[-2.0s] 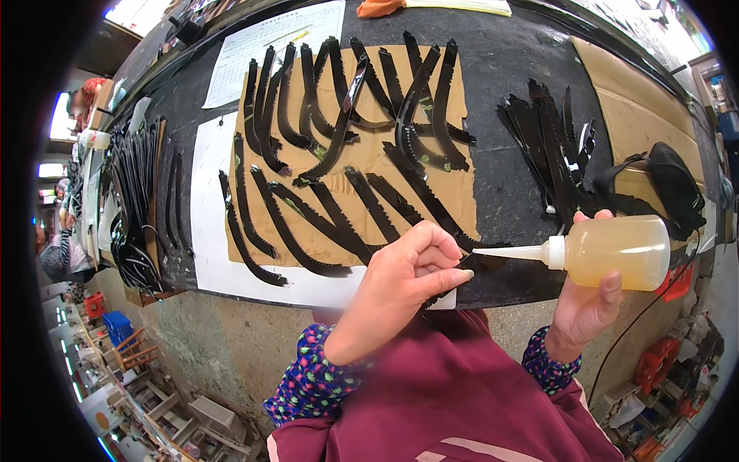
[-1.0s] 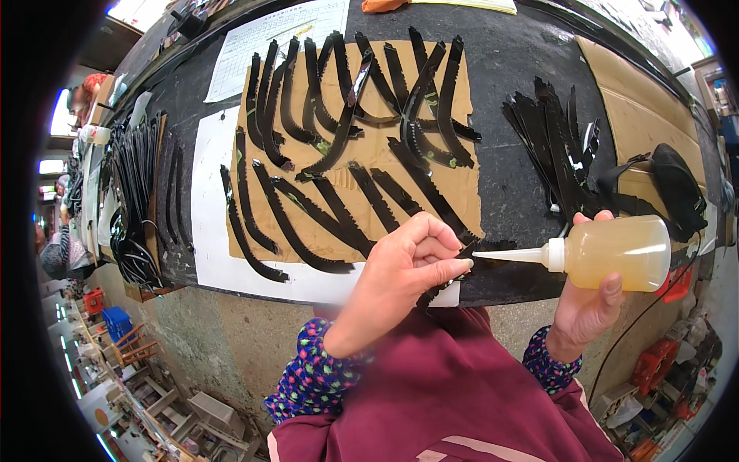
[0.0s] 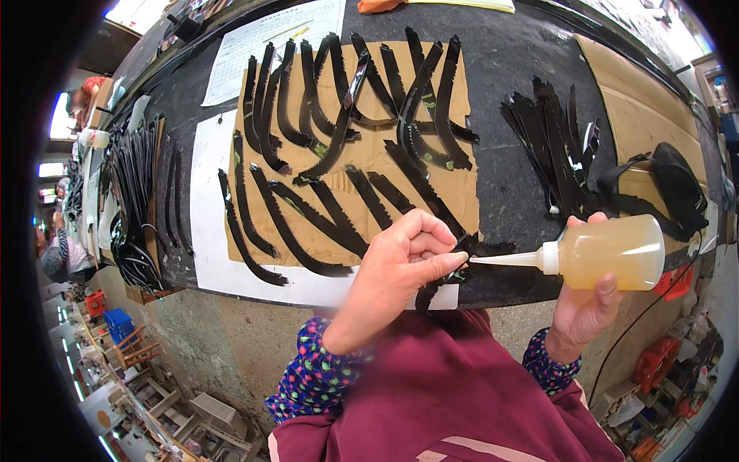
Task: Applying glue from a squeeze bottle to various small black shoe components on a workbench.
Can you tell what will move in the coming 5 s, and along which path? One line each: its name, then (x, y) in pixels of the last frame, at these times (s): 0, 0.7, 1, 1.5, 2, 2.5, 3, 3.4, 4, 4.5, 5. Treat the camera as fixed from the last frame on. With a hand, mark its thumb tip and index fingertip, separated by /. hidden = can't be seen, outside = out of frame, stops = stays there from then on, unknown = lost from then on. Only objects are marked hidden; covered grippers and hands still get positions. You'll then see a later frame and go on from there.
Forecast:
squeeze bottle of yellow glue: (600, 254) (607, 261) (603, 264) (573, 237) (568, 234) (597, 240) (650, 294) (647, 298) (646, 301) (656, 297) (630, 294)
curved black shoe strip: (439, 282) (437, 293) (422, 298) (399, 296) (371, 297) (354, 281) (319, 253) stops
curved black shoe strip: hidden hidden hidden hidden hidden hidden hidden hidden (560, 159) (500, 327) (452, 324)
left hand: (458, 253)/(446, 244) (446, 266)/(436, 253) (420, 270)/(418, 254) (373, 259)/(373, 247) (334, 263)/(330, 255) (295, 241)/(277, 229) (559, 170)/(542, 147) (550, 151)/(538, 117) (562, 140)/(555, 141) (526, 249)/(528, 254) (470, 292)/(471, 287)
right hand: (607, 276)/(623, 216) (613, 278)/(631, 229) (613, 281)/(623, 231) (585, 253)/(589, 202) (585, 247)/(584, 200) (612, 257)/(617, 210) (659, 308)/(667, 279) (656, 311)/(664, 283) (654, 316)/(662, 285) (666, 328)/(673, 272) (631, 331)/(650, 246)

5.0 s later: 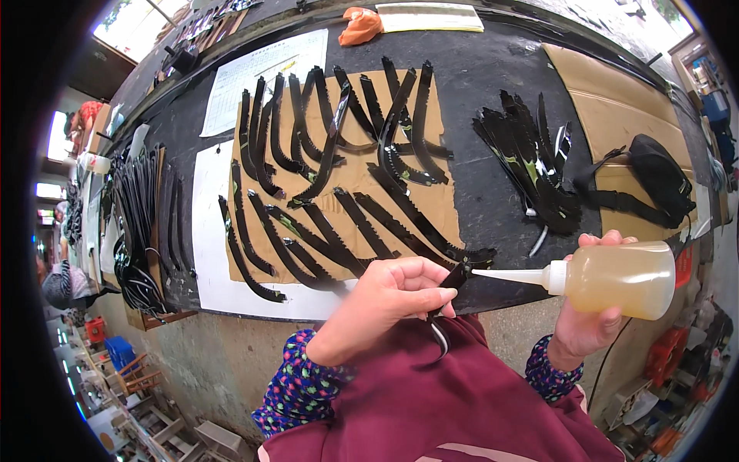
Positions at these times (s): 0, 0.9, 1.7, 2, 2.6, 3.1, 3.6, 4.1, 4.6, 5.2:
squeeze bottle of yellow glue: (610, 278) (598, 269) (594, 269) (593, 269) (591, 272) (588, 272) (590, 272) (585, 270) (586, 269) (595, 267)
left hand: (451, 292)/(453, 288) (443, 294)/(450, 287) (441, 295)/(448, 289) (442, 294)/(449, 288) (442, 291)/(449, 285) (440, 287)/(446, 281) (438, 283)/(444, 279) (439, 286)/(447, 281) (442, 292)/(450, 283) (443, 297)/(449, 291)
right hand: (614, 312)/(627, 231) (598, 296)/(616, 223) (598, 299)/(610, 221) (595, 298)/(610, 223) (595, 303)/(607, 225) (593, 302)/(605, 226) (593, 301)/(605, 227) (588, 297)/(602, 226) (591, 294)/(603, 227) (601, 289)/(609, 227)

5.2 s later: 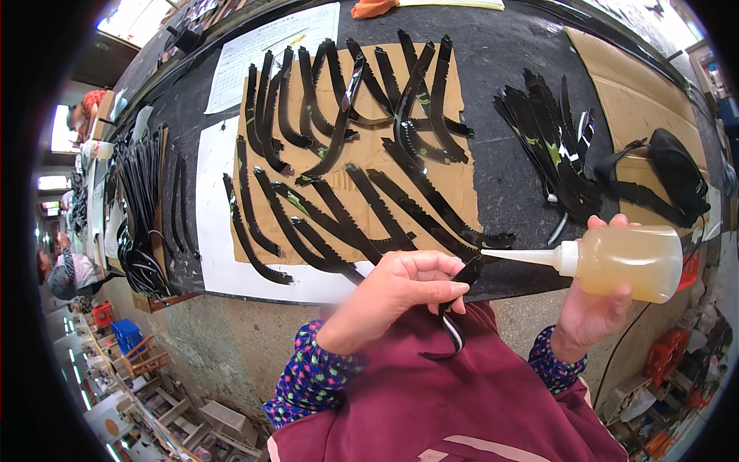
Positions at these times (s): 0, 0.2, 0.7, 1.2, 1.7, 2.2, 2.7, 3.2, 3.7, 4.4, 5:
squeeze bottle of yellow glue: (618, 262) (615, 263) (608, 260) (607, 262) (605, 265) (614, 264) (609, 260) (604, 262) (626, 245) (644, 238) (591, 60)
curved black shoe strip: (447, 316) (446, 315) (445, 314) (444, 313) (444, 310) (447, 312) (447, 317) (446, 316) (433, 325) (470, 198) (431, 272)
left hand: (461, 284)/(466, 278) (458, 282)/(465, 276) (459, 281)/(465, 277) (460, 280)/(465, 275) (458, 276)/(462, 269) (457, 274)/(460, 269) (459, 286)/(466, 277) (459, 284)/(465, 276) (432, 292)/(434, 285) (433, 174)/(441, 175) (401, 232)/(407, 219)
right hand: (624, 287)/(632, 221) (622, 290)/(628, 219) (612, 288)/(626, 217) (611, 293)/(624, 217) (610, 294)/(623, 219) (618, 290)/(629, 222) (615, 285)/(627, 219) (610, 290)/(623, 220) (633, 262)/(643, 219) (658, 255)/(653, 220) (608, 61)/(577, 35)

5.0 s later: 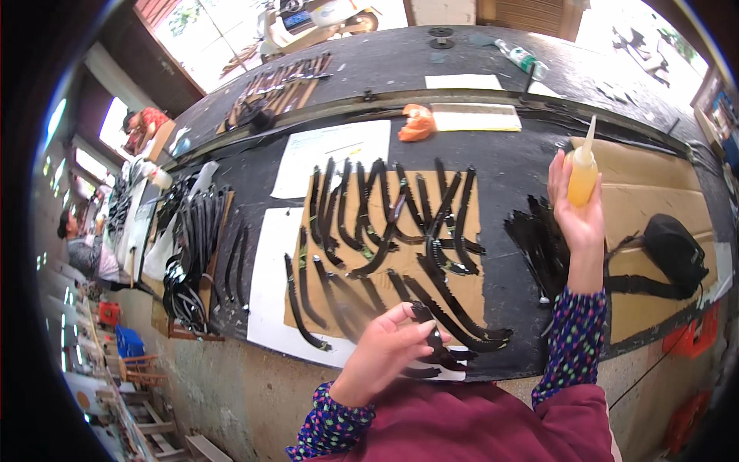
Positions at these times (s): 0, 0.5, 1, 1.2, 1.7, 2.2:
squeeze bottle of yellow glue: (583, 176) (561, 161) (538, 165) stops
curved black shoe strip: (441, 350) (359, 352) (336, 351) (322, 342) (322, 331) (334, 310)
left hand: (424, 321)/(429, 313) (311, 324)/(315, 312) (299, 314)/(302, 310) (295, 312)/(298, 307) (298, 301)/(298, 294) (314, 286)/(300, 271)
right hand: (597, 173)/(572, 156) (577, 163)/(531, 153) (371, 366)/(368, 315) (361, 368)/(354, 331) (362, 361)/(352, 336) (369, 357)/(360, 337)

